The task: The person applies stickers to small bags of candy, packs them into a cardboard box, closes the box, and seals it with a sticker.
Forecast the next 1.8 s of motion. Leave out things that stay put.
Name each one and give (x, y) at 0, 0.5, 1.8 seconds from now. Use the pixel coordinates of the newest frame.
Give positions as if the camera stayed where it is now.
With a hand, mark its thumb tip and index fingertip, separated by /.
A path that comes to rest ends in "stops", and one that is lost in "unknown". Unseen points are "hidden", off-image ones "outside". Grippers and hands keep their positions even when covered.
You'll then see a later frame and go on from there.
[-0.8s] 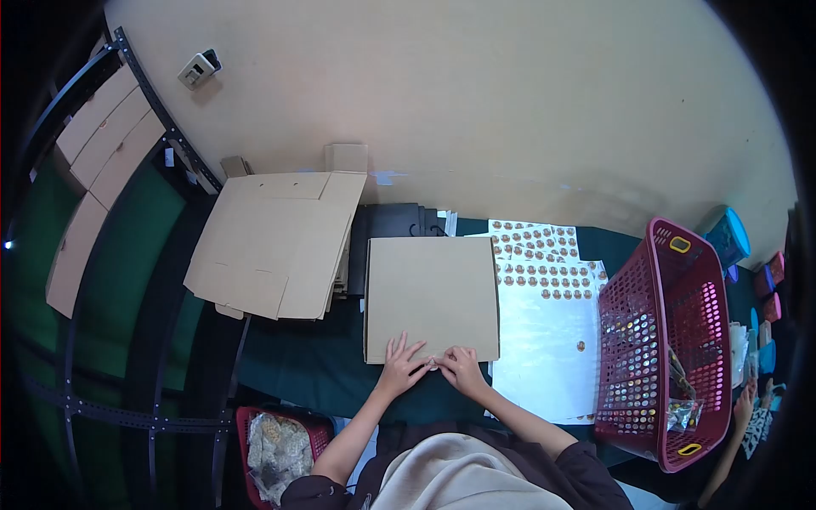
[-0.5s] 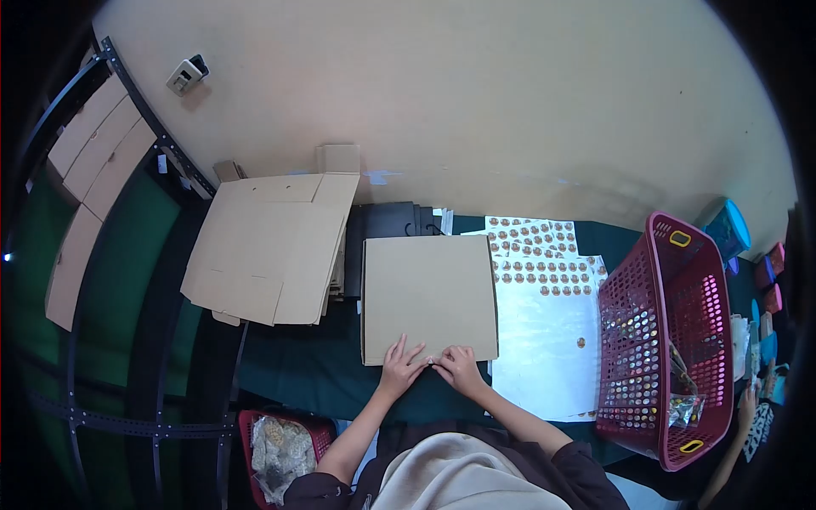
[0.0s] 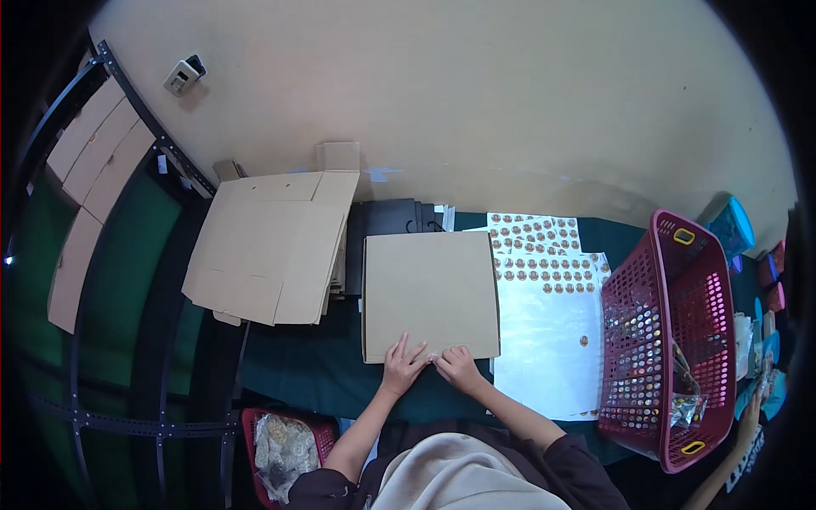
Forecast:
small round sticker: (432, 358) (433, 359) (450, 359)
left hand: (428, 364)/(429, 355) (426, 364)/(432, 356) (387, 352)/(370, 329)
right hand: (438, 366)/(436, 360) (438, 367)/(435, 360) (506, 355)/(506, 346)

